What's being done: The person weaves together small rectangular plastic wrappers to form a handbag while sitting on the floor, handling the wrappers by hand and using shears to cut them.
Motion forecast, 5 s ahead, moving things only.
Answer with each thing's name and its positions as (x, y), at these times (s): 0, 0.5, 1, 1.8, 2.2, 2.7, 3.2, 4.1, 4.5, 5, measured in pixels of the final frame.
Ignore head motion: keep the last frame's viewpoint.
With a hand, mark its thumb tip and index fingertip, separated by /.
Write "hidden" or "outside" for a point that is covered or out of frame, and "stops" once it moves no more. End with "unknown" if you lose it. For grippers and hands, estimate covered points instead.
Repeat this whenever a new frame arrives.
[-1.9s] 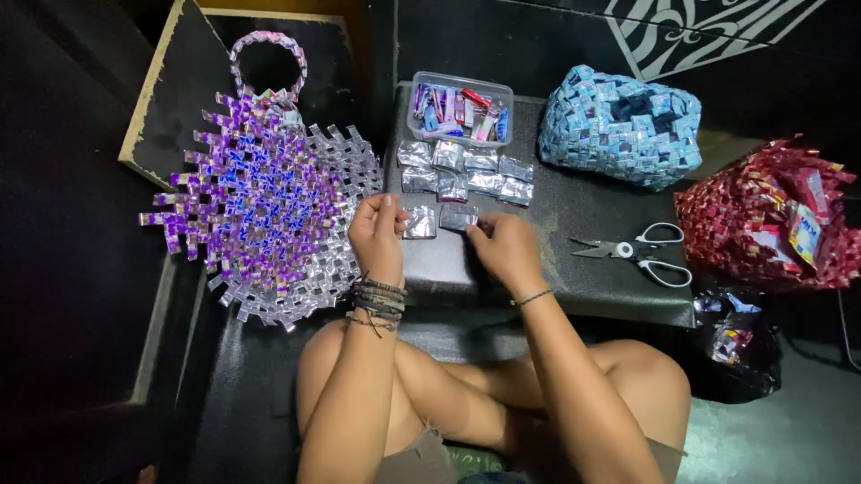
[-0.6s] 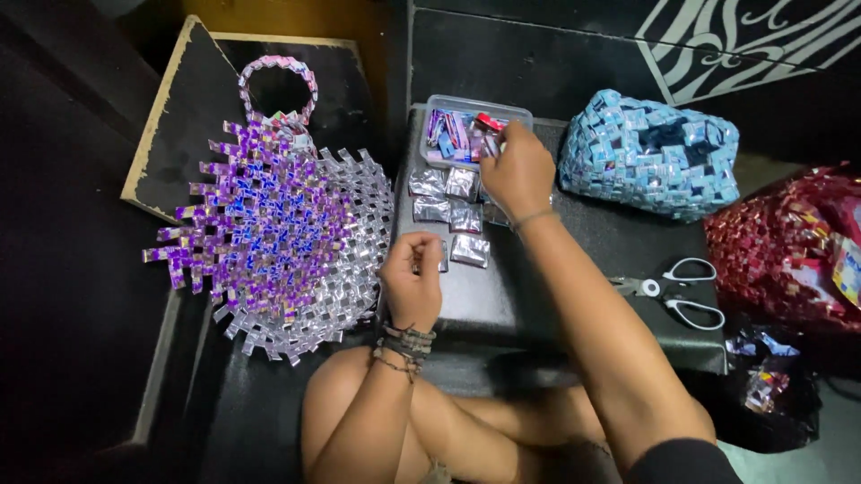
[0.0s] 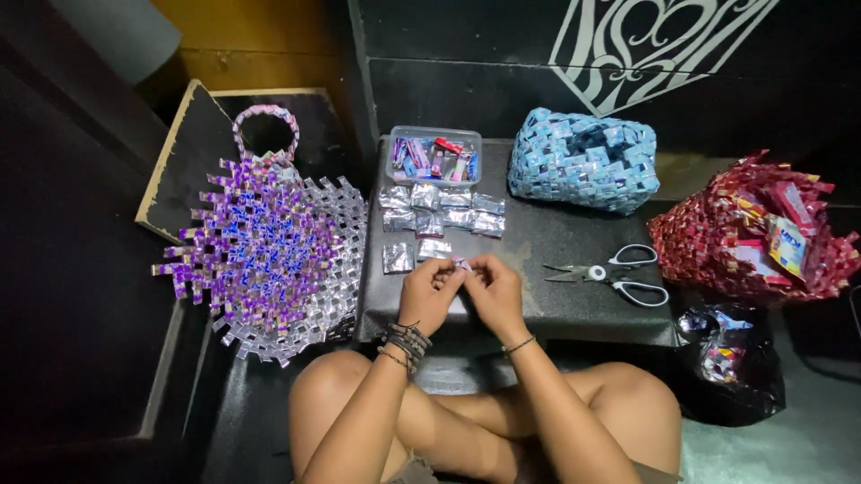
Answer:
pink and silver wrapper: (461, 265) (466, 264) (466, 261) (463, 259) (467, 260) (469, 261) (469, 267) (466, 268) (474, 272) (478, 273)
left hand: (464, 273)/(455, 267) (460, 262)/(459, 251) (461, 258)/(463, 261) (470, 268)/(459, 269) (459, 267)/(461, 258) (464, 272)/(458, 268) (459, 271)/(464, 264) (455, 271)/(462, 269) (467, 279)/(461, 283) (470, 281)/(472, 260)

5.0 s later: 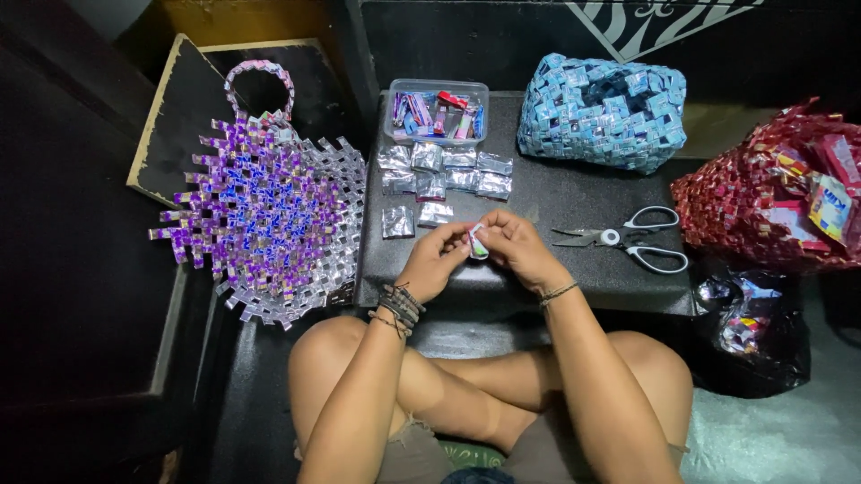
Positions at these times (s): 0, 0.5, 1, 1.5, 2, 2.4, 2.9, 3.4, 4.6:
pink and silver wrapper: (478, 242) (480, 248) (482, 251) (493, 255) (477, 239) (470, 238) (471, 239) (463, 237) (481, 222)
left hand: (469, 251)/(472, 229) (472, 245)/(479, 234) (466, 240)/(468, 251) (481, 255)/(477, 263) (459, 237)/(457, 239) (462, 240)/(454, 229) (459, 234)/(454, 223) (478, 256)/(460, 222) (473, 237)/(475, 230)
right hand: (477, 231)/(480, 230) (480, 236)/(483, 247) (481, 229)/(490, 249) (481, 230)/(489, 245) (485, 242)/(479, 227) (477, 233)/(479, 231) (483, 220)/(481, 241) (480, 236)/(478, 231) (488, 229)/(491, 222)

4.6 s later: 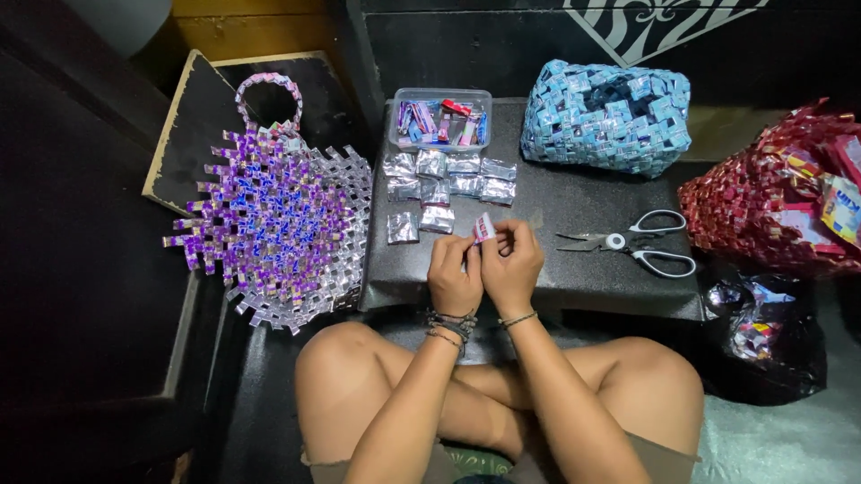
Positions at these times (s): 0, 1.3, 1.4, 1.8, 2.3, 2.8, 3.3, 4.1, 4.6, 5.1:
pink and silver wrapper: (483, 230) (484, 236) (487, 234) (483, 243) (474, 253) (489, 248) (482, 242) (492, 259) (492, 256) (510, 244)
left hand: (474, 244)/(477, 238) (470, 238)/(472, 239) (471, 238)/(475, 240) (473, 242)/(479, 240) (465, 245)/(471, 251) (474, 247)/(481, 258) (471, 241)/(477, 241) (470, 257)/(478, 257) (473, 254)/(479, 264) (487, 253)/(482, 229)
right hand: (489, 236)/(492, 230) (487, 244)/(485, 241) (491, 242)/(487, 241) (486, 242)/(489, 257) (484, 253)/(480, 258) (501, 244)/(495, 248) (494, 249)/(491, 237) (502, 254)/(494, 257) (507, 254)/(509, 264) (524, 228)/(518, 237)

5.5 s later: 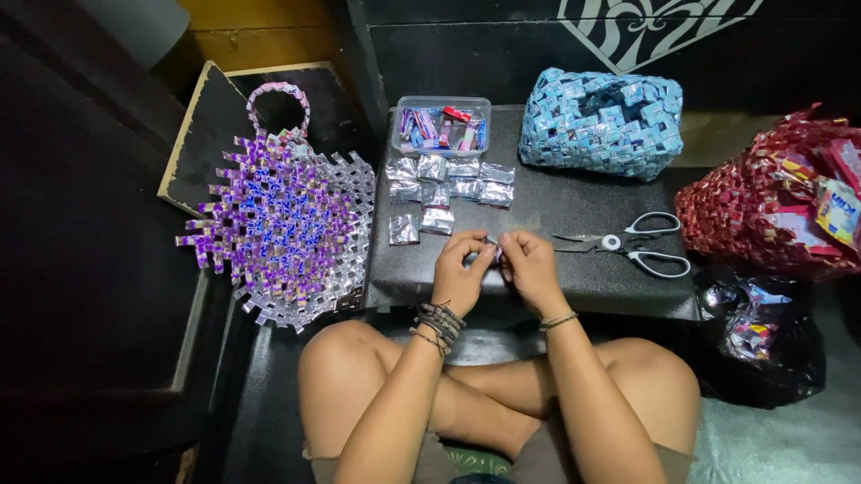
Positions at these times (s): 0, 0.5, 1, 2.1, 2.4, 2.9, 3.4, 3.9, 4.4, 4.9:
left hand: (494, 250)/(489, 256) (477, 246)/(478, 254) (486, 250)/(486, 256) (480, 248)/(481, 259) (472, 245)/(477, 258) (478, 246)/(479, 260) (476, 243)/(478, 261) (475, 243)/(478, 262) (479, 246)/(480, 264) (485, 248)/(483, 261)
right hand: (504, 234)/(504, 256) (490, 245)/(490, 253) (490, 246)/(496, 245) (502, 245)/(498, 252) (481, 261)/(487, 263) (506, 246)/(496, 256) (493, 251)/(492, 255) (496, 254)/(490, 258) (483, 252)/(490, 257) (501, 241)/(496, 255)

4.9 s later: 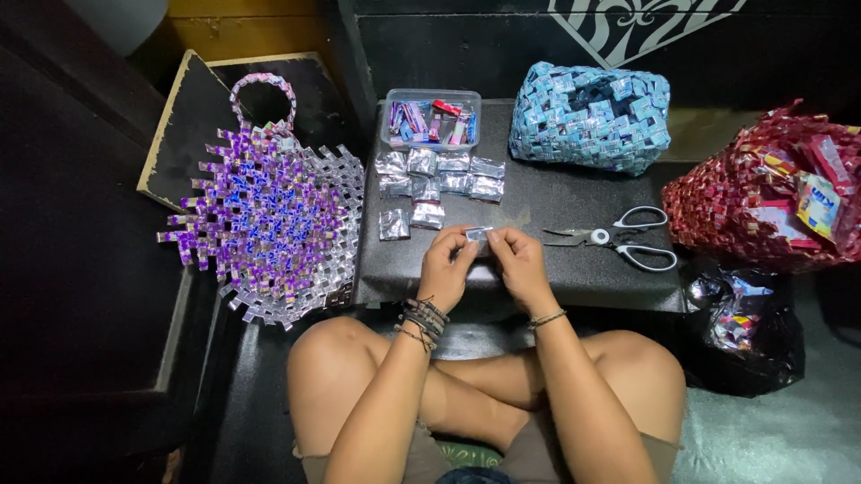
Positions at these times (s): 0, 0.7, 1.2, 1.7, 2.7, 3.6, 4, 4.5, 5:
pink and silver wrapper: (478, 235) (478, 238) (474, 243) (471, 247) (469, 254) (482, 250) (479, 248) (478, 228) (458, 217)
left hand: (475, 243)/(473, 255) (464, 239)/(462, 230) (467, 241)/(466, 226) (460, 243)/(460, 233) (453, 239)/(459, 228) (467, 250)/(469, 250) (462, 240)/(465, 240) (413, 239)/(397, 212) (387, 222)/(393, 201)
right hand: (490, 235)/(486, 249) (480, 244)/(492, 219) (478, 250)/(488, 241) (477, 252)/(483, 239) (472, 261)/(475, 262) (481, 246)/(484, 236) (494, 237)/(491, 231) (491, 229)/(490, 218) (468, 209)/(476, 198)

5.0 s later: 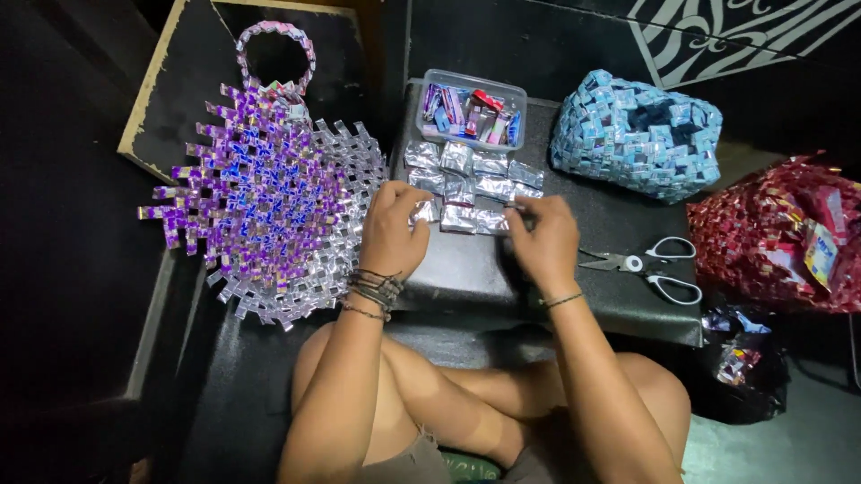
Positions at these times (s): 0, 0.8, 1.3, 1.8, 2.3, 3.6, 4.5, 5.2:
blue and red wrapper: hidden hidden (450, 108) (482, 241) (484, 249) (489, 252) (488, 265) (494, 257)
left hand: (420, 222)/(431, 199) (393, 190)/(394, 184) (392, 191)/(395, 186) (487, 253)/(478, 231) (475, 250)/(479, 231) (482, 258)/(485, 242) (486, 257)/(485, 274) (491, 263)/(493, 262)
right hand: (508, 216)/(517, 204) (456, 124)/(465, 119) (454, 110)/(458, 106) (484, 249)/(491, 229) (486, 258)/(491, 258) (498, 261)/(493, 249) (497, 264)/(490, 262) (502, 259)/(498, 251)

